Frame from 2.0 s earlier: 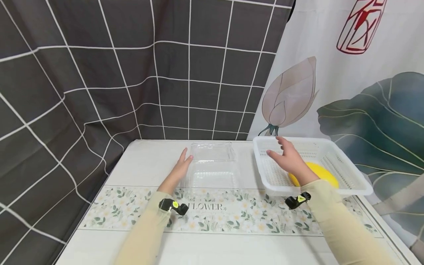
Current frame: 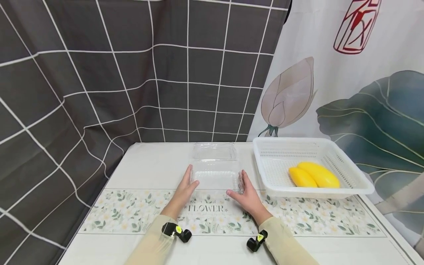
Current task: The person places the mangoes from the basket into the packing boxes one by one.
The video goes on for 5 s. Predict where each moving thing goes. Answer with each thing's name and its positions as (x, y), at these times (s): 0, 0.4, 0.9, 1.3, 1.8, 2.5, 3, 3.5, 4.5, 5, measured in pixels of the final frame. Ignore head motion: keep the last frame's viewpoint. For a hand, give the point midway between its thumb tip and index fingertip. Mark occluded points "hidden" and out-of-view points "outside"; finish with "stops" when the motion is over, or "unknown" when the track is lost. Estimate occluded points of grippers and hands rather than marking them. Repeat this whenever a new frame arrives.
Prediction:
smaller yellow mango: (301, 177) (301, 177) (301, 177) (301, 177) (301, 177) (301, 177) (301, 177) (301, 177) (297, 175) (291, 165)

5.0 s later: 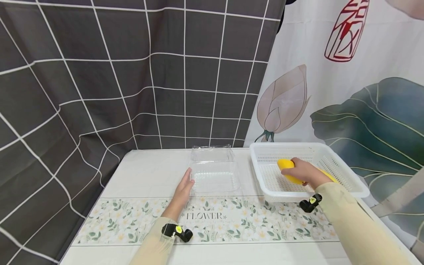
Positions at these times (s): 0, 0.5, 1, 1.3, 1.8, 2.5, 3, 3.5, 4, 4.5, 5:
smaller yellow mango: (288, 169) (274, 155) (263, 155) (257, 157) (242, 159) (225, 167) (214, 173) (206, 177) (202, 180) stops
right hand: (289, 168) (277, 157) (266, 156) (260, 157) (244, 159) (227, 167) (216, 173) (209, 177) (205, 180) stops

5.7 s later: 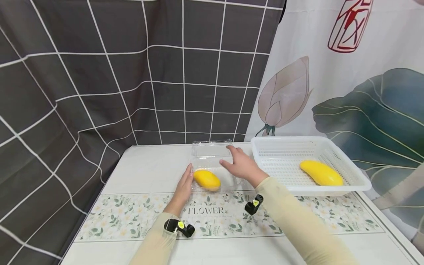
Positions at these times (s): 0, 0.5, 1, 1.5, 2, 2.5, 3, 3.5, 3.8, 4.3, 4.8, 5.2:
larger yellow mango: (322, 173) (322, 173) (322, 173) (322, 173) (316, 174) (313, 172) (314, 164) (301, 150) (288, 145) (266, 144) (241, 148) (226, 157)
right hand: (226, 153) (255, 142) (289, 145) (311, 158) (319, 170) (319, 174) (315, 163) (301, 148) (290, 145) (268, 143) (244, 147) (229, 157)

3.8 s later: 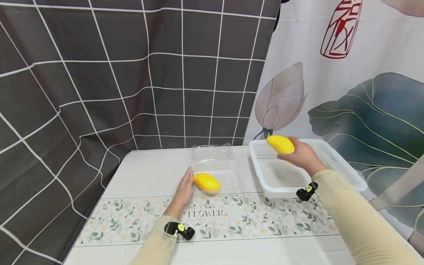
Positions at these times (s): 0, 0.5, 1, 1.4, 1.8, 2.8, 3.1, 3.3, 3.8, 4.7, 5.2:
larger yellow mango: (282, 145) (262, 144) (239, 148) (224, 157) (220, 166) (218, 171) (218, 172) (218, 173) (217, 172) (219, 175) (223, 180)
right hand: (286, 147) (265, 145) (242, 149) (228, 159) (224, 166) (221, 171) (221, 173) (221, 173) (221, 172) (230, 163) (246, 166)

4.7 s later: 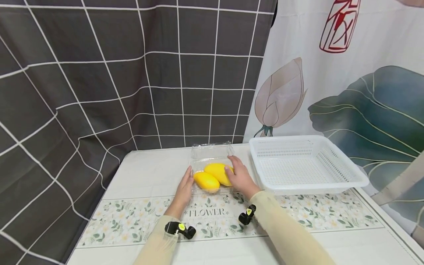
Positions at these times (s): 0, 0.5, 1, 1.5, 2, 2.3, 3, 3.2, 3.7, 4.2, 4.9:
left hand: (193, 171) (192, 175) (191, 171) (195, 171) (195, 171) (195, 169) (194, 163) (194, 163) (192, 161) (190, 160) (187, 156)
right hand: (229, 162) (246, 164) (246, 163) (242, 164) (242, 164) (242, 164) (241, 163) (242, 163) (243, 159) (243, 155) (245, 150)

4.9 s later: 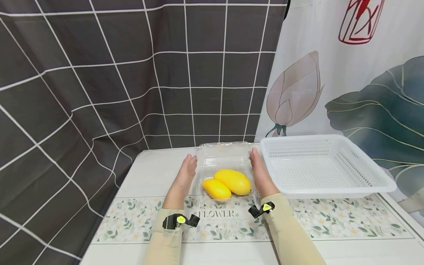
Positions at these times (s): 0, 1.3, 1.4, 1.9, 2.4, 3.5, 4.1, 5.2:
left hand: (195, 156) (197, 159) (197, 159) (202, 161) (202, 163) (201, 170) stops
right hand: (255, 151) (253, 154) (252, 154) (248, 158) (248, 160) (247, 166) (253, 167) (251, 172)

